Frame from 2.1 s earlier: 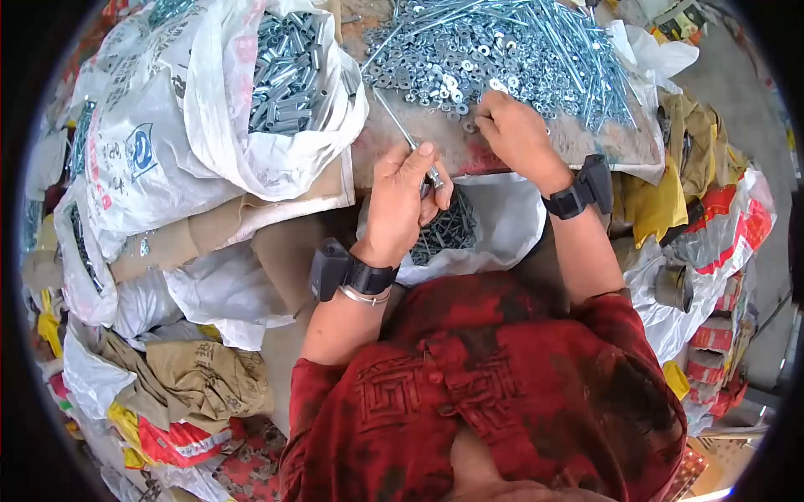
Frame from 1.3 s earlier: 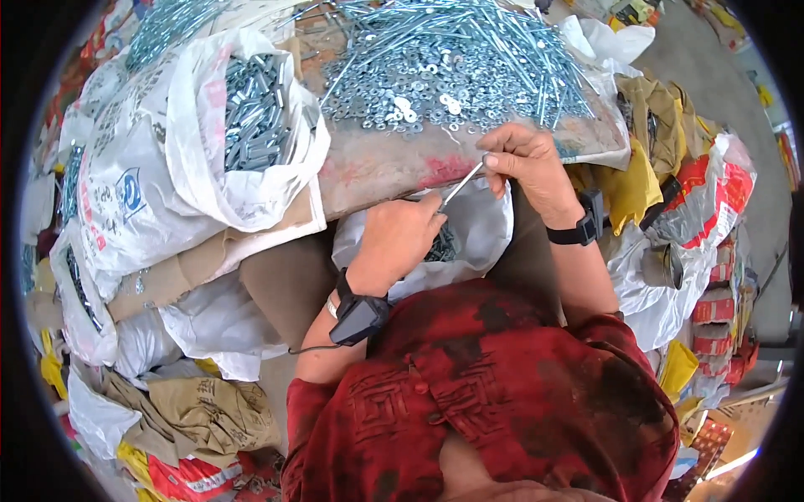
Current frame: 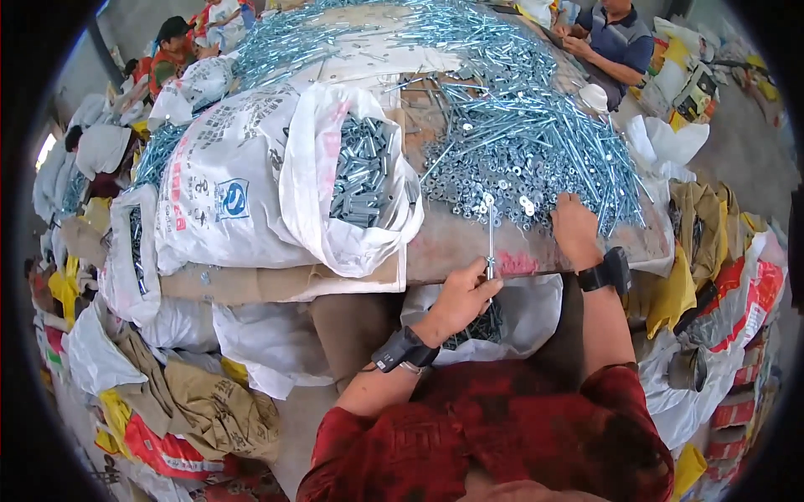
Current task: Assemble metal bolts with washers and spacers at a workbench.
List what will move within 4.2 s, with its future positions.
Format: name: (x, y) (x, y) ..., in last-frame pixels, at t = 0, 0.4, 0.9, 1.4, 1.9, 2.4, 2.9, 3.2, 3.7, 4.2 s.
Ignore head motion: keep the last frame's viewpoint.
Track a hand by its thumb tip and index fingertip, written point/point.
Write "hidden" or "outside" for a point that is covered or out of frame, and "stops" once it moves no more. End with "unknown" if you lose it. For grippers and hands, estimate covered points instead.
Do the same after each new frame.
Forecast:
long steel bolt: (491, 242) (484, 244) (513, 256) (508, 255) (518, 257) (514, 251) (498, 262) (509, 242) (531, 261) (515, 303)
small flat washer: (491, 261) (496, 267) (503, 274) (498, 273) (503, 276) (498, 268) (495, 262) (494, 259) (508, 272) (500, 317)
left hand: (500, 284)/(492, 286) (491, 274)/(481, 271) (501, 297)/(498, 290) (499, 297)/(499, 292) (503, 297)/(497, 285) (496, 282)/(491, 277) (495, 275)/(491, 269) (490, 272)/(481, 271) (503, 284)/(492, 278) (499, 312)/(501, 304)
right hand: (557, 210)/(562, 206) (558, 203)/(563, 196) (545, 231)/(540, 224) (537, 222)/(534, 215) (511, 283)/(505, 273) (506, 263)/(511, 267) (497, 268)/(478, 252) (529, 251)/(505, 240) (526, 246)/(518, 255) (516, 299)/(517, 305)

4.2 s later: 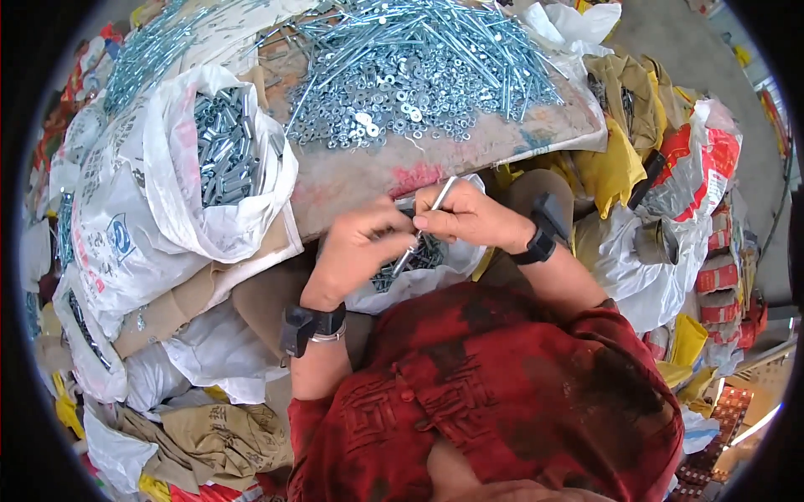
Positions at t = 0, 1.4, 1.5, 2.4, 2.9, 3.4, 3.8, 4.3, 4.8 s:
long steel bolt: hidden (425, 175) (425, 175) (355, 175) (343, 170) (417, 173) (438, 191) (432, 188) (404, 174)
short metal spacer sleeve: hidden (361, 189) (362, 190) (381, 205) (373, 202) hidden hidden hidden (401, 206)
small flat washer: hidden hidden hidden hidden hidden (433, 136) (475, 167) (418, 209) (400, 198)
left hand: (409, 242)/(409, 233) (341, 180)/(361, 175) (341, 181)/(361, 177) (382, 189)/(389, 202) (374, 188)/(378, 191) (409, 212)/(397, 209) (412, 221)/(402, 215) (418, 225)/(407, 220) (410, 215)/(395, 210)
right hand: (422, 222)/(429, 228) (484, 146)/(467, 143) (480, 150)/(464, 146) (432, 140)/(437, 142) (377, 154)/(380, 149) (433, 137)/(439, 138) (478, 162)/(480, 162) (456, 134)/(443, 140) (461, 105)/(461, 100)

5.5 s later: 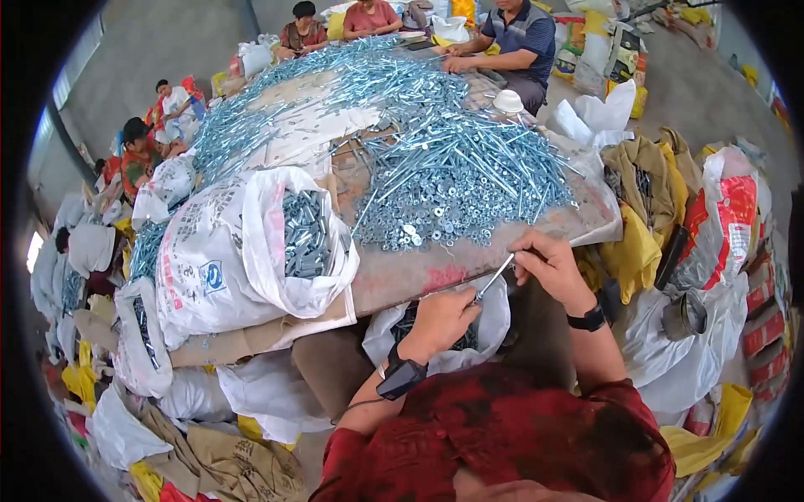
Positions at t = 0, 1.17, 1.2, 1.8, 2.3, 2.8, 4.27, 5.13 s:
long steel bolt: (494, 279) (459, 266) (457, 268) (455, 267) (460, 271) (463, 300) hidden hidden
small flat washer: (479, 297) hidden hidden (442, 283) (448, 288) hidden hidden hidden
left hand: (479, 308)/(468, 304) (443, 294)/(435, 292) (442, 293)/(434, 290) (443, 296)/(431, 296) (448, 300)/(435, 300) (441, 319)/(435, 316) (406, 273)/(423, 279) (413, 275)/(414, 285)
right hand: (519, 255)/(514, 253) (428, 278)/(418, 270) (424, 280)/(414, 272) (461, 248)/(454, 262) (452, 261)/(457, 273) (448, 301)/(454, 310) (496, 225)/(483, 229) (498, 240)/(488, 241)

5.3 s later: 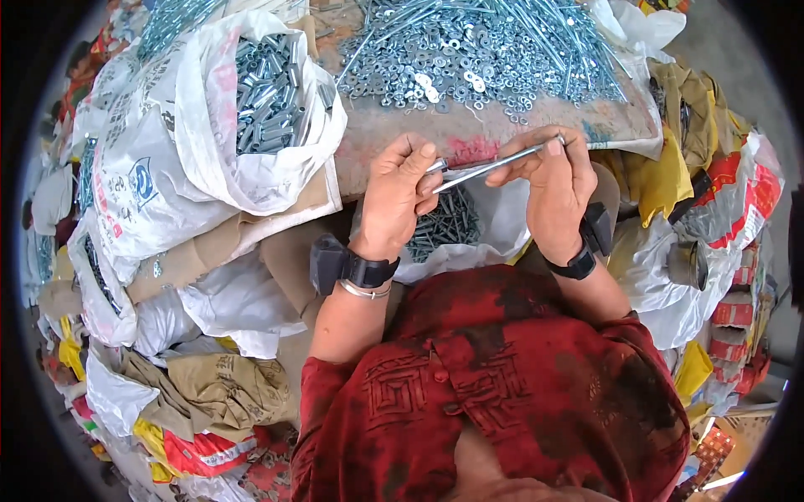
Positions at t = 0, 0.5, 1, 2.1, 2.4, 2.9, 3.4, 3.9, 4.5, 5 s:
long steel bolt: (498, 164) (453, 135) (387, 128) (419, 121) (425, 124) (438, 131) (497, 161) (482, 149) (480, 144) (486, 147)
short metal spacer sleeve: (435, 167) (425, 162) (416, 157) (434, 166) (438, 170) (448, 179) (460, 183) (469, 186) stops
small flat washer: hidden hidden hidden hidden hidden hidden (528, 131) (469, 181) (470, 174) (474, 175)
left hand: (427, 142)/(428, 156) (404, 135)/(415, 142) (413, 139)/(422, 153) (446, 154)/(443, 169) (451, 161)/(447, 173) (458, 166)/(455, 178) (472, 198)/(462, 187) (472, 196)/(465, 192) (475, 195)/(459, 193) (473, 195)/(460, 197)
right hand: (557, 138)/(539, 134) (516, 140)/(501, 148) (474, 107)/(479, 108) (478, 105)/(475, 106) (494, 105)/(489, 107) (487, 114)/(499, 108) (529, 130)/(531, 129) (521, 88)/(520, 88) (511, 95)/(505, 87) (509, 102)/(500, 93)

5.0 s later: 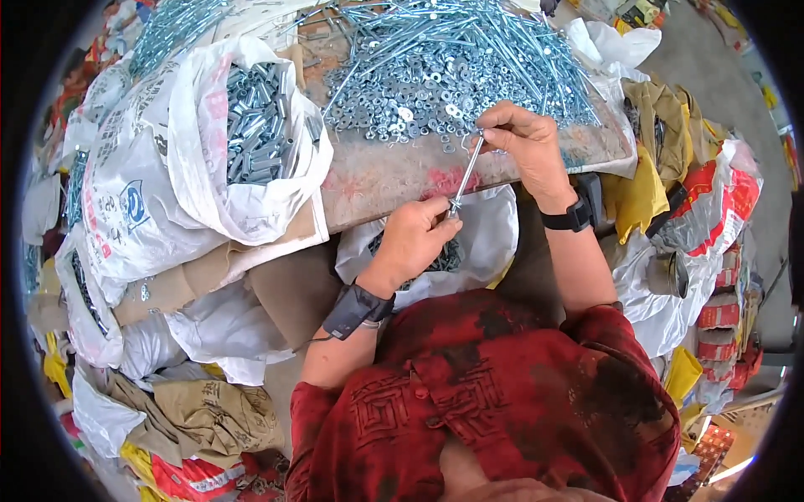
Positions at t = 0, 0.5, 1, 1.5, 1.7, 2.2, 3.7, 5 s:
long steel bolt: (466, 177) (452, 184) (493, 205) (455, 210) (459, 181) (487, 203) hidden hidden
small flat washer: (455, 205) (446, 204) (442, 211) (438, 220) (445, 218) (458, 226) hidden hidden
left hand: (454, 223)/(442, 225) (452, 220)/(441, 215) (470, 244)/(457, 241) (438, 237)/(424, 239) (451, 244)/(434, 242) (455, 242)/(439, 245) (274, 142)/(262, 124) (371, 93)/(374, 97)
right hand: (488, 134)/(480, 126) (488, 152)/(485, 143) (482, 226)/(472, 213) (516, 208)/(461, 195) (514, 192)/(486, 205) (476, 199)/(474, 210) (454, 120)/(439, 94) (519, 129)/(521, 115)

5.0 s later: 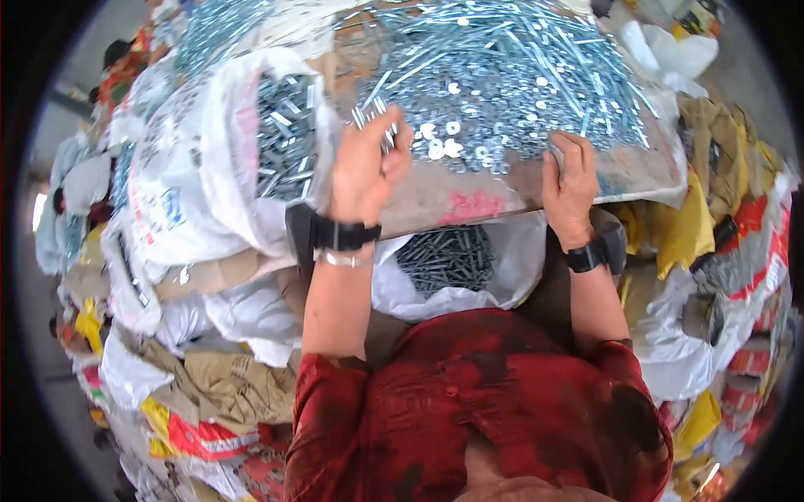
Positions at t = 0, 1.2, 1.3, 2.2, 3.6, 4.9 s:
long steel bolt: hidden (571, 173) (574, 173) (515, 194) (432, 172) (514, 229)
handful of metal spacer sleeves: (376, 123) (443, 175) (447, 182) (424, 215) (429, 218) (472, 255)
left hand: (391, 112)/(394, 115) (445, 166)/(471, 152) (448, 171)/(474, 157) (435, 207)/(457, 197) (454, 206)/(453, 210) (485, 251)/(476, 243)
right hand: (553, 151)/(555, 136) (592, 166)/(591, 169) (601, 166)/(596, 168) (565, 174)/(540, 173) (512, 180)/(516, 172) (557, 202)/(535, 204)

